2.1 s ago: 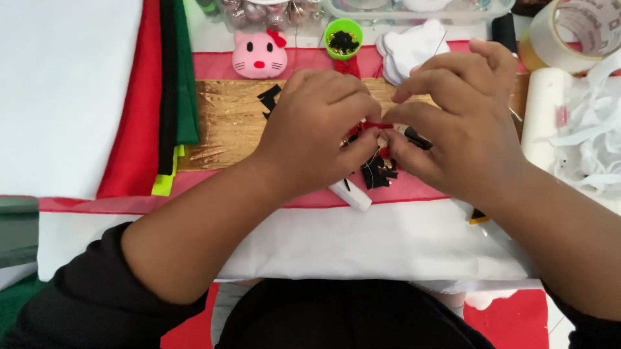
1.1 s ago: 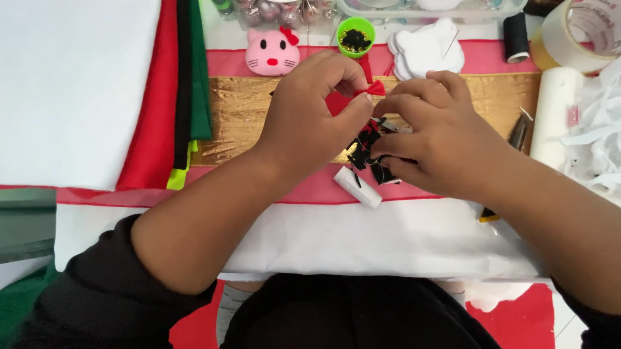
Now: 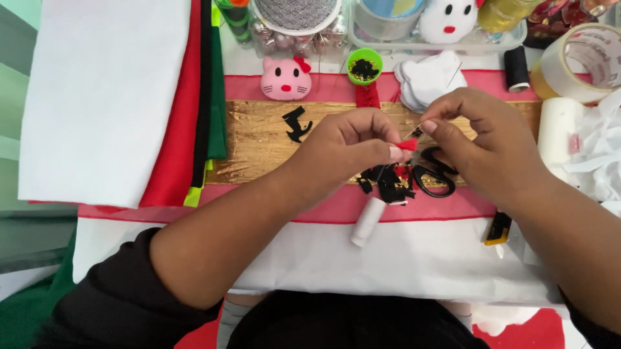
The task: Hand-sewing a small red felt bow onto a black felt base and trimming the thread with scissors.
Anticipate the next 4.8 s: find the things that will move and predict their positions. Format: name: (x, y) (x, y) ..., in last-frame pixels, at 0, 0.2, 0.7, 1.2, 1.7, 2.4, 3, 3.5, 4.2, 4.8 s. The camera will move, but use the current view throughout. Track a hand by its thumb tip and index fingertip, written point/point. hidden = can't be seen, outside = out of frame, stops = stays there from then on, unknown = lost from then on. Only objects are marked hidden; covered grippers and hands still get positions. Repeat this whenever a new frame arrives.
small red felt bow: (407, 145) (396, 132) (402, 140) (393, 134) (392, 149) (365, 135) (406, 150) (420, 148) (417, 131) (412, 152)
white thread spool: (368, 221) (394, 225) (401, 223) (396, 220) (399, 222) (399, 232) stops
left hand: (399, 151)/(392, 149) (391, 141)/(385, 138) (394, 145)/(391, 143) (382, 142)/(382, 135) (373, 156)/(373, 159) (353, 145)/(347, 150) (395, 155)/(391, 150) (404, 157)/(399, 157) (406, 141)/(404, 134) (401, 159)/(400, 155)
right hand: (430, 122)/(427, 124) (439, 127)/(434, 121) (417, 158)/(405, 108) (452, 134)/(448, 142) (524, 67)/(516, 84) (592, 26)/(574, 51) (452, 108)/(452, 118) (417, 180)/(417, 178) (414, 164)/(421, 158) (410, 186)/(415, 184)

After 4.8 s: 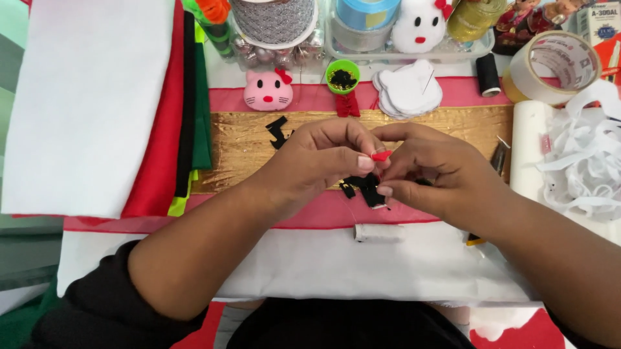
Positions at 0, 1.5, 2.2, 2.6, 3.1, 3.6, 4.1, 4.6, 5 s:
small red felt bow: (381, 155) (364, 142) (356, 131) (355, 135) (344, 118) (360, 137) (379, 157) (372, 145) (377, 145)
left hand: (370, 162)/(370, 158) (356, 152)/(347, 146) (346, 138)/(339, 138) (342, 144)/(334, 140) (335, 129)/(324, 137) (353, 146)/(341, 143) (372, 167)/(362, 164) (364, 150)/(353, 152) (372, 151)/(355, 150)
right hand: (383, 188)/(388, 187) (400, 135)/(385, 135) (404, 136)/(395, 136) (370, 201)/(363, 123) (397, 158)/(391, 135) (390, 161)/(375, 150) (389, 162)/(384, 163) (401, 170)/(390, 178) (416, 166)/(415, 179)

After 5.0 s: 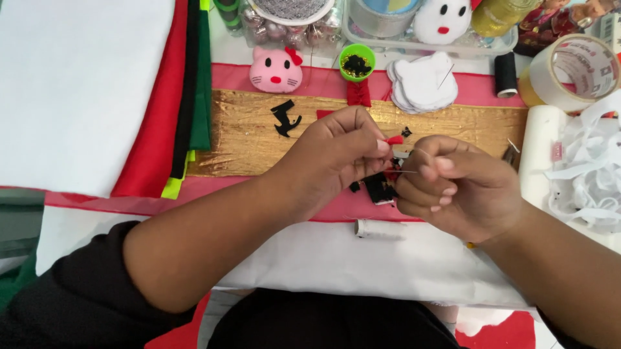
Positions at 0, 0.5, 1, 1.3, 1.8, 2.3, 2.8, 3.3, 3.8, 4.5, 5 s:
small red felt bow: (394, 141) (404, 128) (405, 132) (403, 139) (400, 130) (416, 163) (408, 202) (402, 198) (399, 191) (391, 165) (393, 164)
left hand: (388, 147)/(370, 144) (393, 141)/(392, 135) (394, 142)/(393, 135) (394, 148)/(393, 149) (384, 136)/(383, 136) (403, 166)/(404, 159) (387, 194)/(393, 199) (388, 190)/(395, 195) (381, 184)/(389, 188) (372, 157)/(388, 138) (376, 161)/(382, 161)
right hand: (437, 168)/(434, 181) (417, 158)/(409, 167) (397, 166)/(393, 169) (393, 168)/(395, 173) (432, 143)/(431, 122) (447, 116)/(442, 118) (483, 88)/(479, 82) (518, 72)/(518, 59) (532, 74)/(541, 61) (412, 161)/(416, 168) (417, 163)/(411, 161)

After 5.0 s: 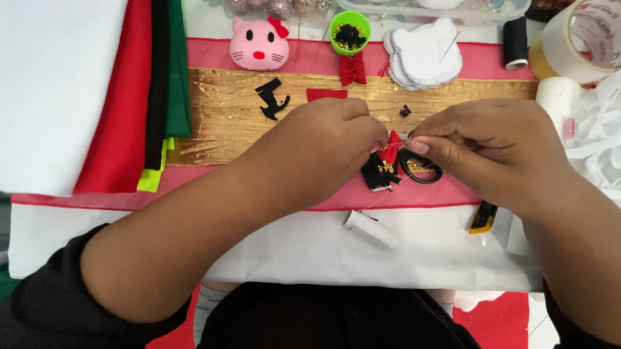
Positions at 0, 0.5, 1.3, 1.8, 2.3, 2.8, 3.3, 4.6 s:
small red felt bow: (391, 146) (385, 140) (392, 122) (391, 117) (381, 148) (381, 157) (380, 163) (371, 142)
left hand: (372, 143)/(380, 144) (364, 137)/(355, 140) (366, 106)/(369, 113) (363, 103)/(363, 106) (379, 121)/(380, 128) (381, 137)/(388, 122) (387, 145)/(393, 140) (373, 118)/(381, 110)
right hand: (418, 145)/(412, 143) (418, 146)/(415, 154) (421, 135)/(421, 138) (404, 137)/(401, 135) (402, 139)/(397, 135) (425, 122)/(420, 136) (438, 138)/(435, 147) (435, 123)/(435, 131)

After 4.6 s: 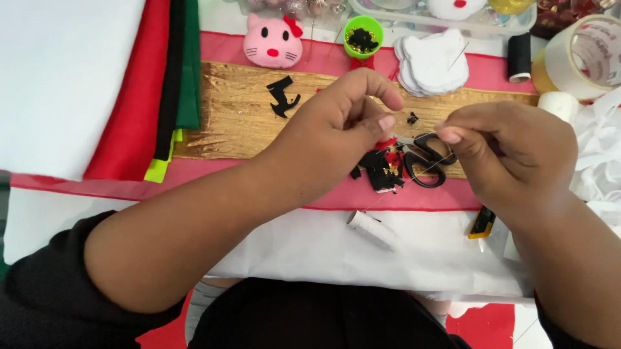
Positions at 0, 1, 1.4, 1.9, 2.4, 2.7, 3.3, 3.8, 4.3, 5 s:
small red felt bow: (385, 143) (405, 177) (407, 187) (406, 177) (402, 160) (403, 163) (400, 160) (397, 159) (402, 146) (410, 147)
left hand: (389, 120)/(397, 113) (409, 153)/(419, 144) (414, 167)/(423, 165) (411, 151)/(417, 153) (406, 138)/(411, 135) (407, 140)/(413, 139) (402, 139)/(408, 138) (400, 139)/(403, 141) (399, 133)/(401, 126) (397, 130)/(410, 128)
right hand: (449, 129)/(446, 137) (468, 120)/(465, 122) (458, 133)/(456, 130) (462, 112)/(474, 80) (413, 141)/(414, 129) (414, 141)/(415, 136) (414, 135)/(417, 139) (410, 138)/(415, 150) (415, 146)/(405, 136) (432, 135)/(403, 155)

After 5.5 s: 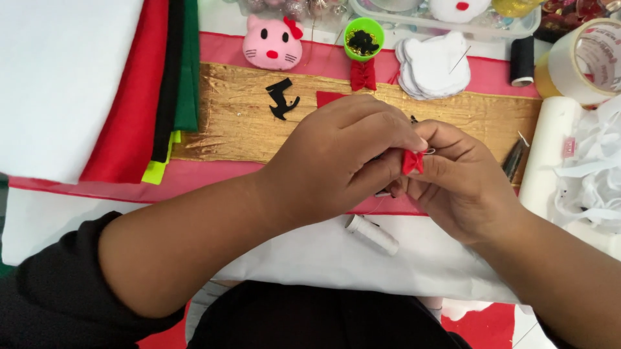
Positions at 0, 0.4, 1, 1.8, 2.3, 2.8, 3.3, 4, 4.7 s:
small red felt bow: (413, 162) (413, 160) (400, 155) (404, 134) (405, 157) (405, 157) (402, 124) (424, 137) (384, 98)
left hand: (402, 147)/(416, 147) (406, 147)/(414, 144) (401, 131)/(403, 123) (392, 110)/(392, 102) (402, 134)/(404, 127) (398, 136)/(395, 129) (372, 100)/(373, 98) (400, 123)/(404, 96) (375, 103)/(379, 82)
right hand: (412, 167)/(405, 153) (413, 163)/(406, 150) (411, 167)/(414, 169) (439, 142)/(441, 142) (425, 149)/(420, 148) (426, 151)/(424, 169) (421, 128)/(418, 135) (451, 129)/(448, 126) (425, 174)/(421, 140)

